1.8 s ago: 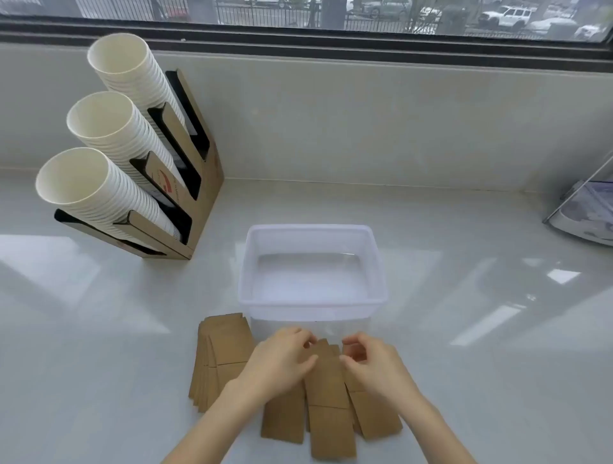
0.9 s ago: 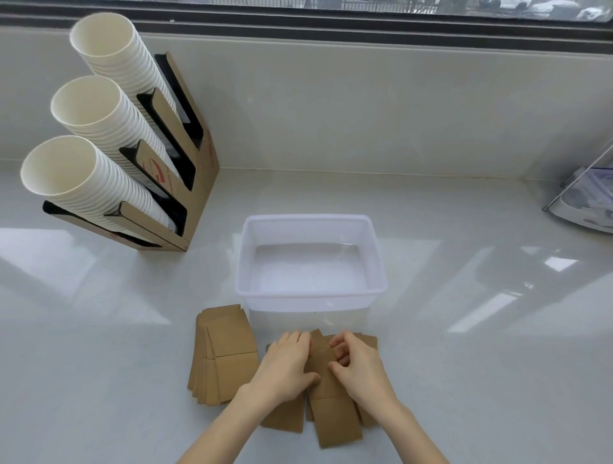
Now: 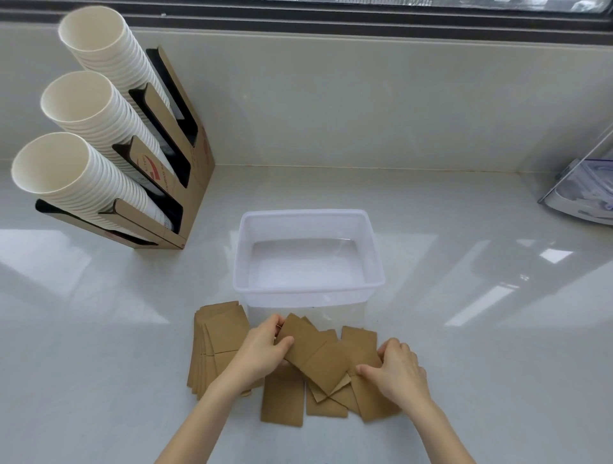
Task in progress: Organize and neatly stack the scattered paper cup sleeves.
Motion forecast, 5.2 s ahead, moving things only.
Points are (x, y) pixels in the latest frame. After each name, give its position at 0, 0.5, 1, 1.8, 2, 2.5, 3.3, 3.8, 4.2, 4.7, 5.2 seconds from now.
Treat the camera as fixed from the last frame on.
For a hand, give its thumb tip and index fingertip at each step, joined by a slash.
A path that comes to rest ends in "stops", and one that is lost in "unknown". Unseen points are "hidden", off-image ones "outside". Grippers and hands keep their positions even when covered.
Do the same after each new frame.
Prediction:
brown cardboard cup sleeve: (365, 375) (375, 352) (323, 345) (279, 333) (273, 337) (264, 346) (278, 369) hidden hidden hidden hidden
brown cardboard cup sleeve: (328, 383) (328, 383) (328, 383) (321, 373) (321, 373) (334, 342) (336, 333) (306, 349) (287, 346) (281, 347) hidden
brown cardboard cup sleeve: hidden (349, 403) (349, 403) (349, 403) (349, 403) (349, 403) (349, 403) (349, 403) (355, 371) (356, 355) (323, 367)
left hand: (293, 332)/(294, 328) (279, 325)/(284, 325) (291, 316)/(299, 325) (255, 314)/(263, 310) (248, 318)/(258, 313) (241, 324)/(250, 321) (255, 338)/(267, 341) (278, 334)/(286, 334) (259, 332)/(266, 330) (252, 333)/(260, 338) (262, 338)/(272, 344)
right hand: (356, 361)/(378, 351) (376, 331)/(379, 323) (327, 327)/(324, 315) (323, 358)/(336, 342) (317, 370)/(339, 351) (355, 340)/(355, 331) (362, 327)/(355, 322) (329, 335)/(331, 326) (341, 374)/(377, 362) (363, 360)/(378, 337) (346, 335)/(338, 330)

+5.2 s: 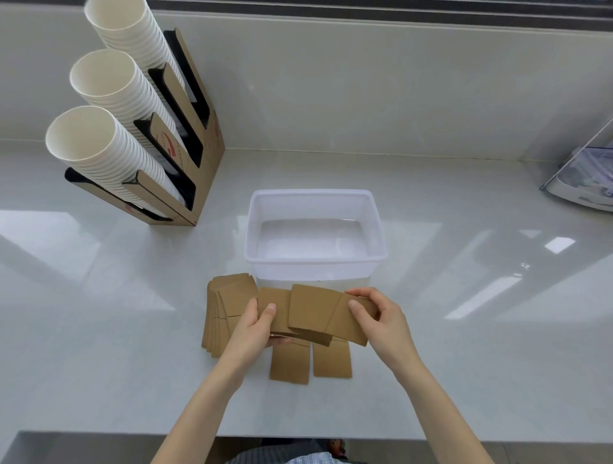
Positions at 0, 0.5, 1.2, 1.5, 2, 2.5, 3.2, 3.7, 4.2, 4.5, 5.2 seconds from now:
brown cardboard cup sleeve: (330, 313) (306, 317) (280, 302) (282, 300) hidden hidden hidden hidden hidden hidden hidden
brown cardboard cup sleeve: (332, 358) (332, 358) (329, 335) (356, 307) (316, 304) (298, 309) (252, 297) (249, 296) (252, 293) (264, 296) hidden
brown cardboard cup sleeve: (290, 360) (290, 360) (290, 360) (290, 360) (290, 360) (290, 360) (288, 345) (297, 334) (353, 295) (328, 282) (308, 301)
left hand: (272, 302)/(282, 307) (284, 305)/(287, 301) (259, 293)/(260, 290) (261, 292)/(262, 289) (273, 290)/(286, 295) (280, 295)/(283, 293) (231, 289)/(231, 284) (227, 287)/(226, 284) (231, 284)/(229, 278) (247, 286)/(250, 280) (293, 293)/(290, 280)
right hand: (350, 300)/(342, 294) (327, 299)/(323, 293) (325, 338)/(346, 320) (360, 306)/(366, 294) (322, 295)/(313, 284) (306, 293)/(305, 279) (276, 357)/(312, 313) (298, 349)/(319, 326) (378, 296)/(380, 279) (354, 282)/(356, 266) (335, 299)/(345, 275)

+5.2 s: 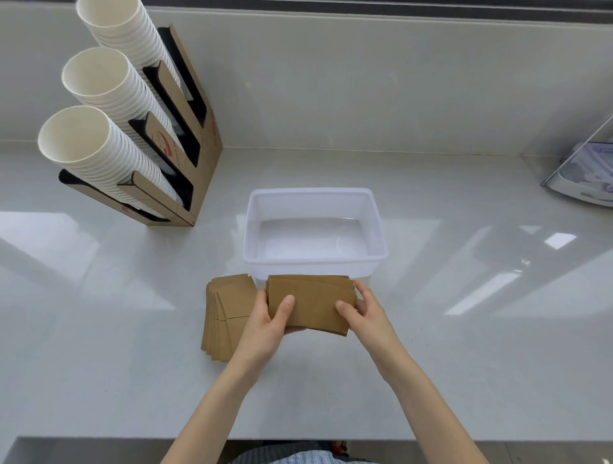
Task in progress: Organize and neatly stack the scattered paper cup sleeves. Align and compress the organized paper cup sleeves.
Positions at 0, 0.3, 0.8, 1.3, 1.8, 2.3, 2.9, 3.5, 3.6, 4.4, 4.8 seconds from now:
brown cardboard cup sleeve: (308, 302) (334, 303) (341, 320) (339, 318) (321, 305) (272, 306) (243, 316) (235, 310) hidden hidden hidden
left hand: (293, 294)/(290, 282) (311, 308)/(311, 297) (310, 332)/(313, 299) (312, 318)/(311, 291) (294, 294)/(294, 278) (257, 282)/(255, 266) (238, 300)/(198, 284) (238, 307)/(209, 297) (236, 307)/(214, 296) (239, 317)/(229, 311) (232, 323)/(234, 309)
right hand: (335, 300)/(345, 276) (355, 309)/(353, 294) (364, 330)/(360, 287) (362, 324)/(351, 297) (337, 314)/(336, 296) (294, 306)/(292, 301) (260, 319)/(266, 318) (242, 310)/(243, 310) (239, 310)/(239, 308) (236, 322)/(239, 309) (234, 329)/(240, 311)

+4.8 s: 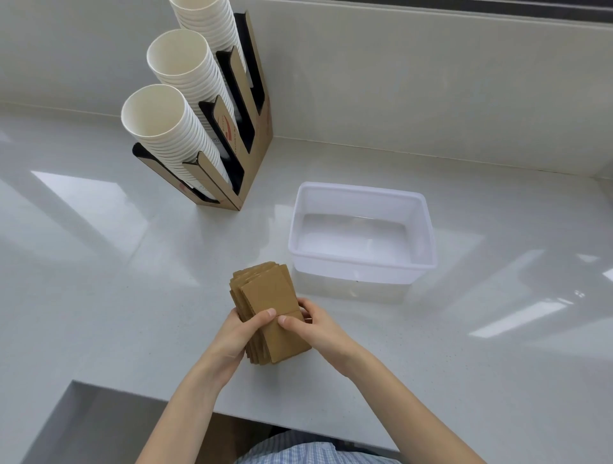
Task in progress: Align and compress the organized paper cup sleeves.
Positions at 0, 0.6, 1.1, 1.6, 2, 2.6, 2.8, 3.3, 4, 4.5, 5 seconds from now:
stack of brown cardboard cup sleeves: (270, 312) (291, 295) (326, 301) (361, 315) (366, 310) (366, 307) (363, 306) (365, 302) (366, 306) (361, 311) (365, 306)
left hand: (275, 310)/(276, 297) (293, 299)/(298, 287) (313, 298)/(315, 282) (330, 336)/(331, 295) (339, 339)/(334, 292) (342, 339)/(330, 284) (343, 339)/(324, 269) (353, 331)/(328, 267) (339, 281)/(342, 278) (347, 343)/(332, 275) (345, 335)/(330, 267)
right hand: (275, 316)/(280, 299) (301, 315)/(304, 292) (338, 320)/(339, 294) (376, 340)/(373, 299) (385, 335)/(379, 284) (375, 306)/(398, 273) (384, 300)/(384, 283) (387, 295)/(383, 285) (390, 291)/(383, 288) (389, 291)/(382, 287) (382, 299)/(393, 279)

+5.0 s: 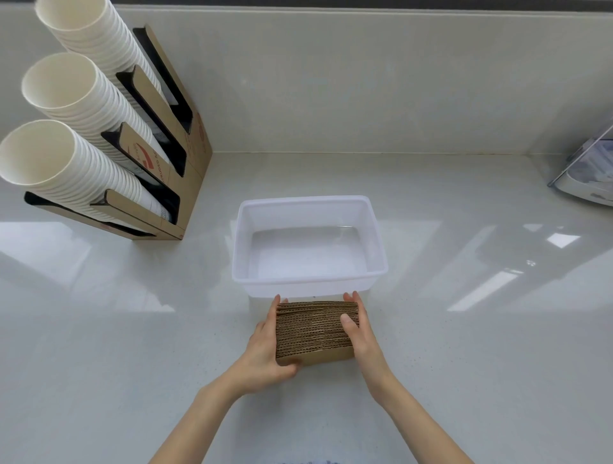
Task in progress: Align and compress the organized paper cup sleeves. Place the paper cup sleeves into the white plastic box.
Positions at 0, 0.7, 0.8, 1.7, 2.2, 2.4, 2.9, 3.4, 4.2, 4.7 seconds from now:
stack of brown cardboard cup sleeves: (316, 332) (317, 334) (318, 334) (303, 280) (291, 258) (291, 258) (285, 235) (278, 243) (263, 249) (262, 250)
left hand: (304, 361)/(281, 290) (304, 360)/(296, 307) (306, 361)/(295, 307) (285, 287)/(276, 256) (269, 254)/(269, 225) (271, 249)/(275, 221) (243, 196)/(253, 195) (235, 229)/(236, 220) stops
right hand: (338, 316)/(348, 290) (328, 361)/(338, 309) (329, 362)/(338, 311) (314, 296)/(322, 260) (284, 258)/(292, 213) (281, 257)/(279, 227) (282, 226)/(285, 220) (271, 231)/(275, 247) (256, 228)/(268, 246) (260, 228)/(270, 240)

